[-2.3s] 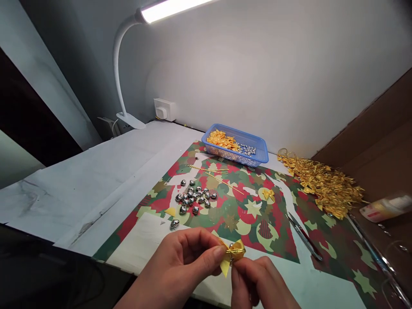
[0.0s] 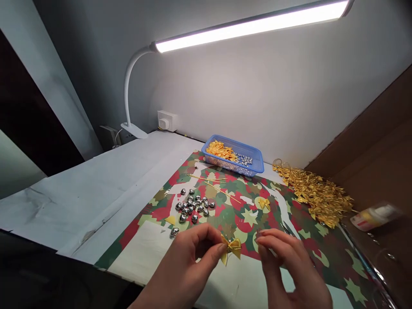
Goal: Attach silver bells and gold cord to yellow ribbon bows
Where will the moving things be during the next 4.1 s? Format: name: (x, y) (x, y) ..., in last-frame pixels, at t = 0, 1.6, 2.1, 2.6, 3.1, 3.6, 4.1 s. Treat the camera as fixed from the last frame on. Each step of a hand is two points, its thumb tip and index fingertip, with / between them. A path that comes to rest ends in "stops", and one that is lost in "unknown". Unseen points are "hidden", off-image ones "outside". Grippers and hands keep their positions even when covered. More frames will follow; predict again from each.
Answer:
yellow ribbon bow with bell and gold cord: (231, 248) (230, 257) (233, 255) (231, 258) (230, 253) (240, 265) (237, 257)
needle with thin thread: hidden hidden (271, 249) (265, 250) (260, 250) hidden hidden
left hand: (230, 240)/(225, 256) (230, 256)/(229, 269) (229, 249)/(225, 266) (235, 257)/(228, 270) (228, 248)/(224, 260) (230, 266)/(232, 282) (243, 267)/(235, 279)
right hand: (259, 247)/(253, 247) (233, 256)/(231, 278) (301, 246)/(298, 231) (237, 257)/(231, 272) (275, 247)/(262, 236) unknown

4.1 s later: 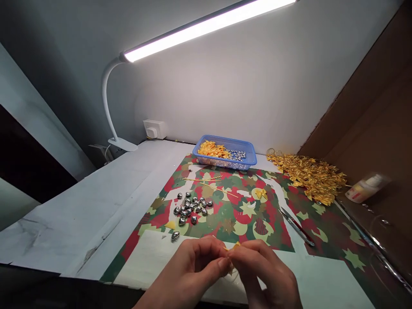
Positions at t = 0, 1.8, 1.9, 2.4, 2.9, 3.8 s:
yellow ribbon bow with bell and gold cord: (233, 251) (227, 247) (225, 246) (232, 257) (235, 258) (227, 262)
left hand: (239, 258)/(234, 271) (229, 253)/(233, 267) (230, 253)/(234, 268) (230, 261)/(228, 267) (230, 255)/(228, 264) (224, 259)/(224, 268)
right hand: (237, 260)/(227, 263) (234, 250)/(226, 256) (234, 249)/(226, 255) (249, 228)/(247, 236) (264, 227)/(262, 220) (233, 252)/(232, 258)

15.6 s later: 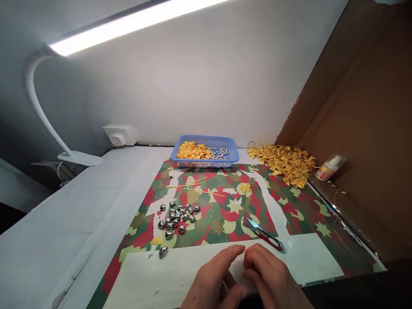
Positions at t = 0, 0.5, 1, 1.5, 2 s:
needle with thin thread: hidden (241, 276) (241, 259) (230, 268) (232, 286)
left hand: (241, 287)/(245, 251) (235, 269)/(236, 287) (245, 274)/(237, 293) (207, 281)/(204, 281) (230, 308)/(226, 301)
right hand: (253, 267)/(252, 281) (251, 267)/(249, 283) (251, 246)/(252, 261) (241, 240)/(231, 262) (247, 244)/(242, 268)

